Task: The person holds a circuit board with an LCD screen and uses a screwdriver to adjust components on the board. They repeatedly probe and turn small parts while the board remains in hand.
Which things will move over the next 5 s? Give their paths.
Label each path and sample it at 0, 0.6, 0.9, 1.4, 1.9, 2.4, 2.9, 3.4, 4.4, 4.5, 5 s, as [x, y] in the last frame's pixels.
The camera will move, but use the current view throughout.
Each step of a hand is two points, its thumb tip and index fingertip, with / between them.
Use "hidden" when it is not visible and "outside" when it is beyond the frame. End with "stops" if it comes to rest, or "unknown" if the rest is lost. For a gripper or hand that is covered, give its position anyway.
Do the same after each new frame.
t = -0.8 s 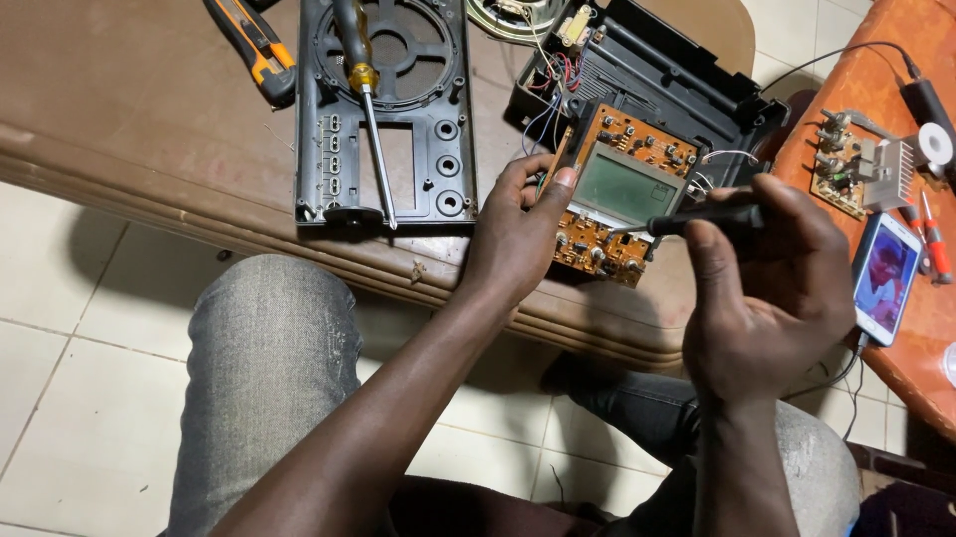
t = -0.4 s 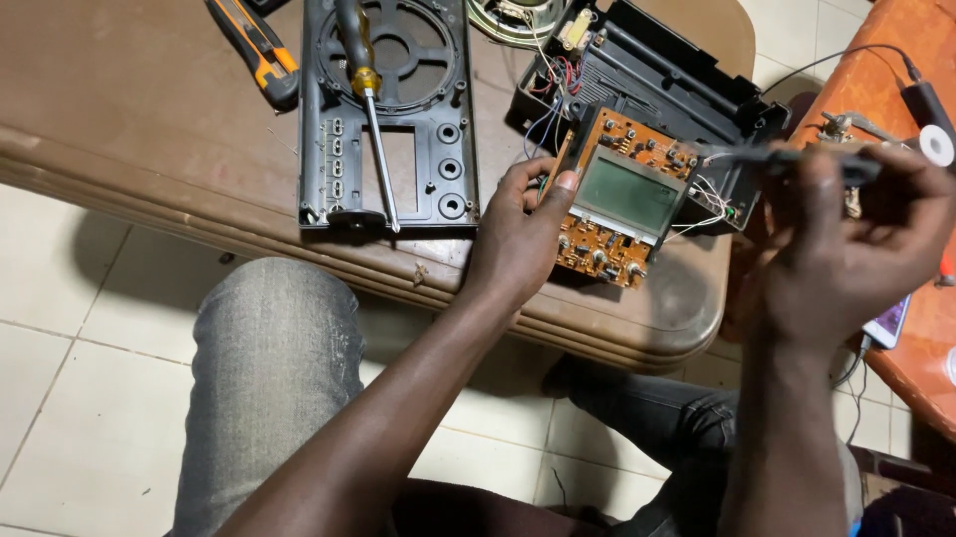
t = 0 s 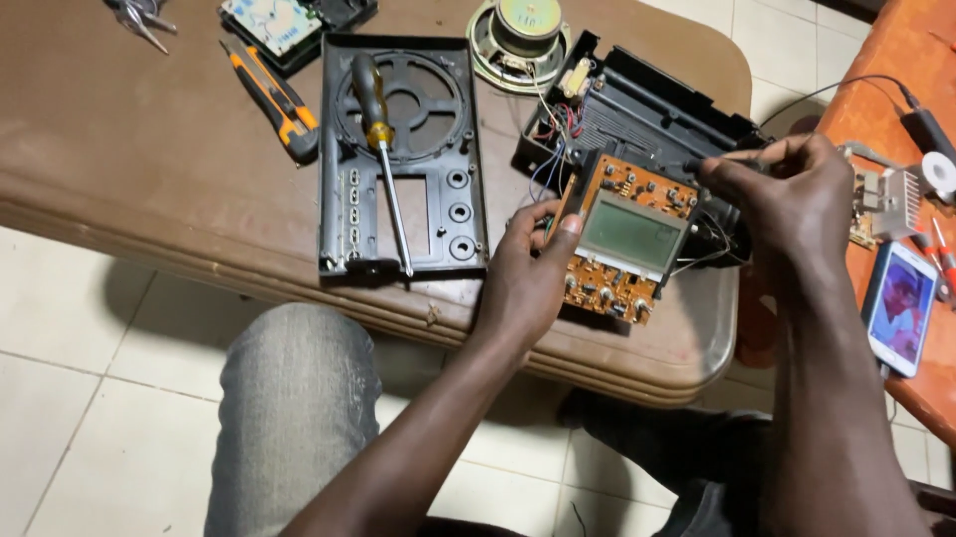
orange circuit board with LCD screen: [629, 239] [626, 248] [629, 247] [636, 246] [632, 247] [627, 240] [621, 225] [615, 224] [635, 231] stops
small black-handled screwdriver: [720, 166] [757, 147] [750, 150] [714, 168] [774, 144] [747, 252] [636, 271] [625, 261] [581, 276] [586, 278] [624, 247]
right hand: [714, 169]/[761, 160] [761, 172]/[796, 186] [741, 165]/[743, 139] [708, 181]/[691, 141] [771, 148]/[772, 141] [708, 270]/[706, 244] [613, 270]/[619, 263] [584, 258]/[632, 225] [562, 277]/[587, 244] [573, 266]/[575, 247] [629, 260]/[635, 233]

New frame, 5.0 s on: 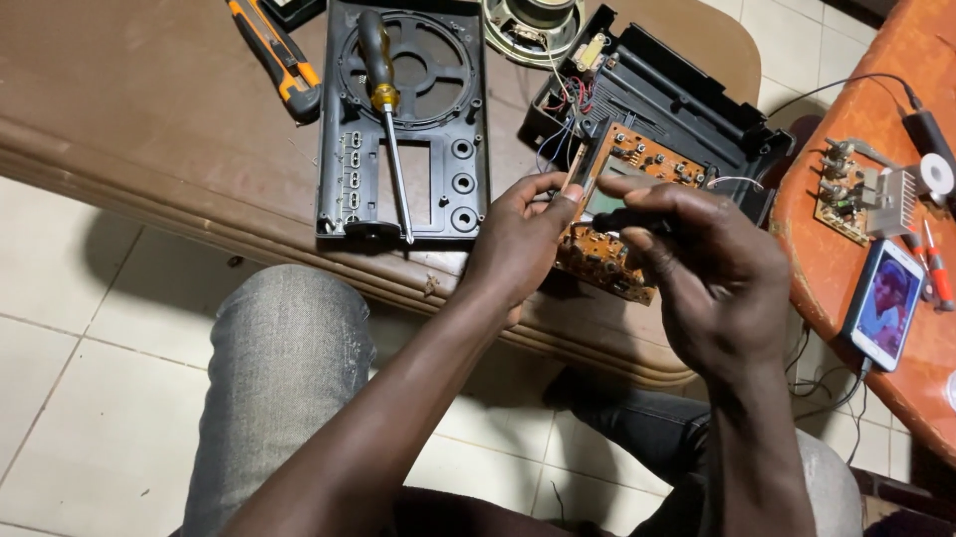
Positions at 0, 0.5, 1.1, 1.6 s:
right hand: [628, 234]/[637, 207] [629, 225]/[629, 165] [638, 231]/[628, 196] [640, 240]/[645, 208]

